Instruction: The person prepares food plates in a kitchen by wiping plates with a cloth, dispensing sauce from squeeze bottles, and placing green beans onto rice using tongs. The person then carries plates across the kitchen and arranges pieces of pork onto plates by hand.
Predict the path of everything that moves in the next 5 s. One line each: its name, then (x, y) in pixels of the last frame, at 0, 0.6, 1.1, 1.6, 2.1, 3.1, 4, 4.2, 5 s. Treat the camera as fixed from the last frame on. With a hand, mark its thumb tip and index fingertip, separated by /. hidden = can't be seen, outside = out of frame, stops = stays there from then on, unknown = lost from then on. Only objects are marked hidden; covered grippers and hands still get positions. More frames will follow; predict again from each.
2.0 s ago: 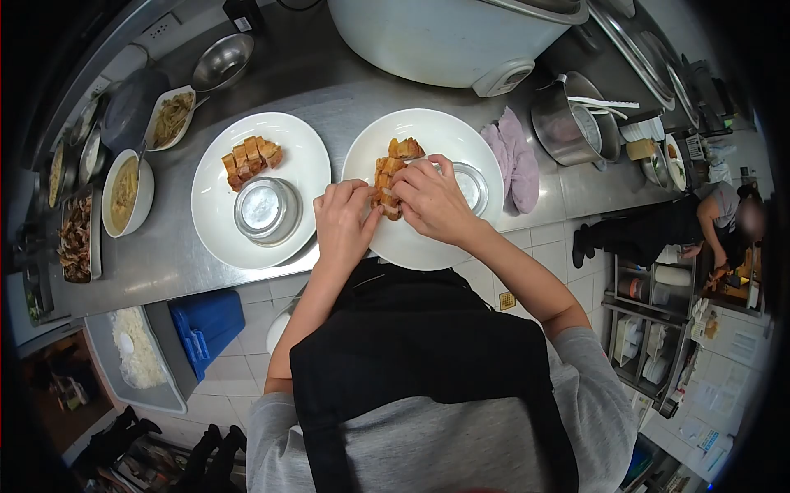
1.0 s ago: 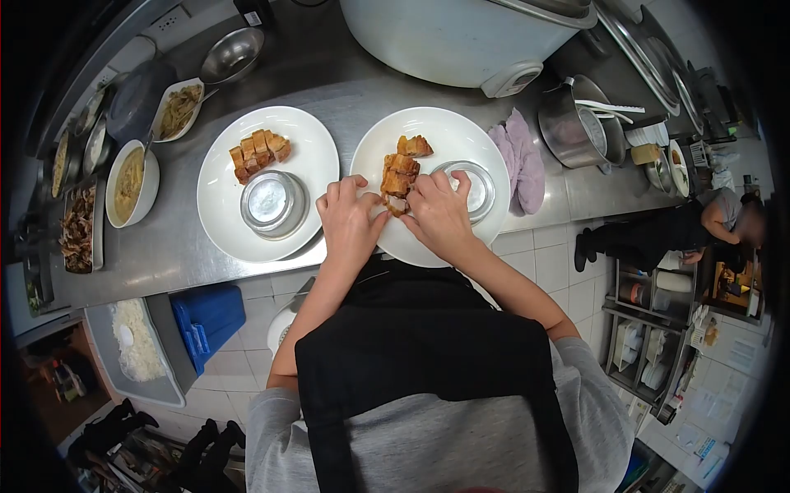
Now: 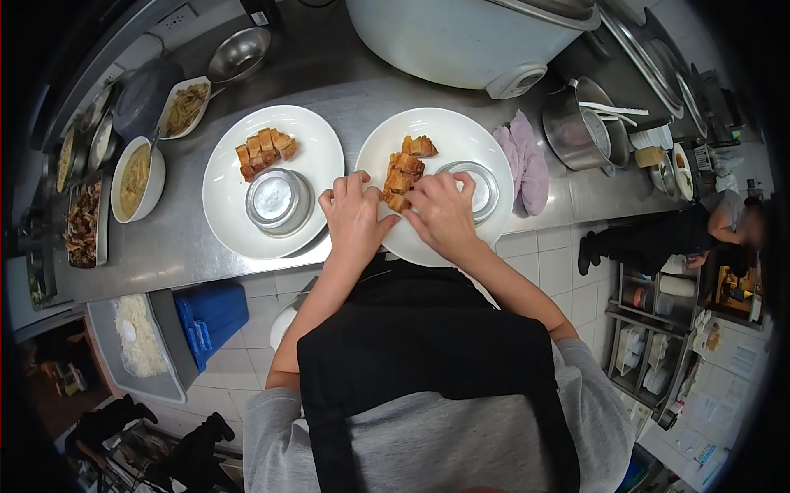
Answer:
left hand: (392, 216)/(379, 197) (395, 211)/(381, 175) (386, 152)/(391, 135) (393, 137)/(400, 122) (386, 147)/(393, 131) (400, 205)/(397, 183) (404, 225)/(407, 204) (401, 222)/(405, 203) (394, 210)/(393, 193)
right hand: (411, 207)/(412, 198) (415, 187)/(416, 175) (440, 147)/(437, 131) (430, 159)/(426, 142) (424, 161)/(419, 143) (430, 158)/(411, 137) (407, 188)/(410, 171) stops

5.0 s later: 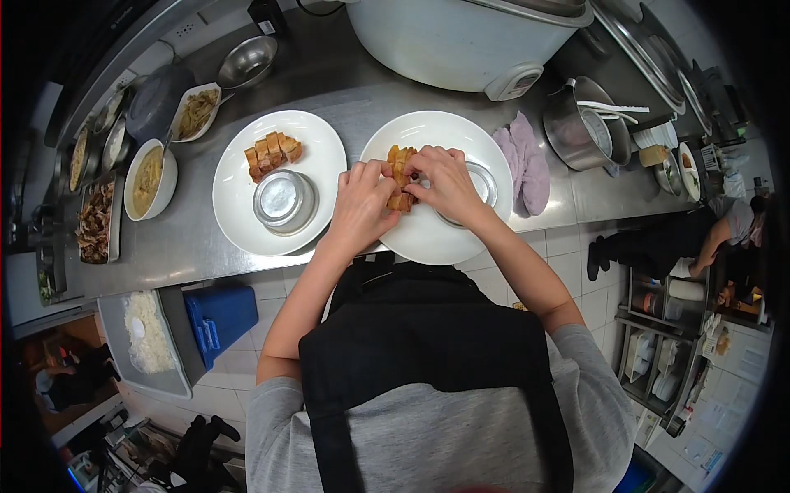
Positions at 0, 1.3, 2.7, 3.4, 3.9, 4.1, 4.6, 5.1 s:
row of crispy pork pieces: (400, 179) (409, 181) (416, 185) (413, 178) stops
upturned small metal bowl: (478, 187) (478, 187) (478, 187) (482, 205) (485, 198) (481, 197) (471, 191) (472, 189)
left hand: (393, 209)/(392, 192) (399, 209)/(401, 159) (406, 214)/(411, 172) (491, 227)/(497, 202) (488, 233)/(486, 216) (488, 231)/(494, 209) (478, 225)/(477, 207) (477, 218)/(469, 204)
right hand: (411, 185)/(413, 172) (422, 160)/(421, 153) (416, 160)/(424, 149) (499, 224)/(500, 218) (496, 230)/(497, 221) (489, 223)/(490, 215) (492, 205)/(484, 199) (490, 204)/(484, 199)

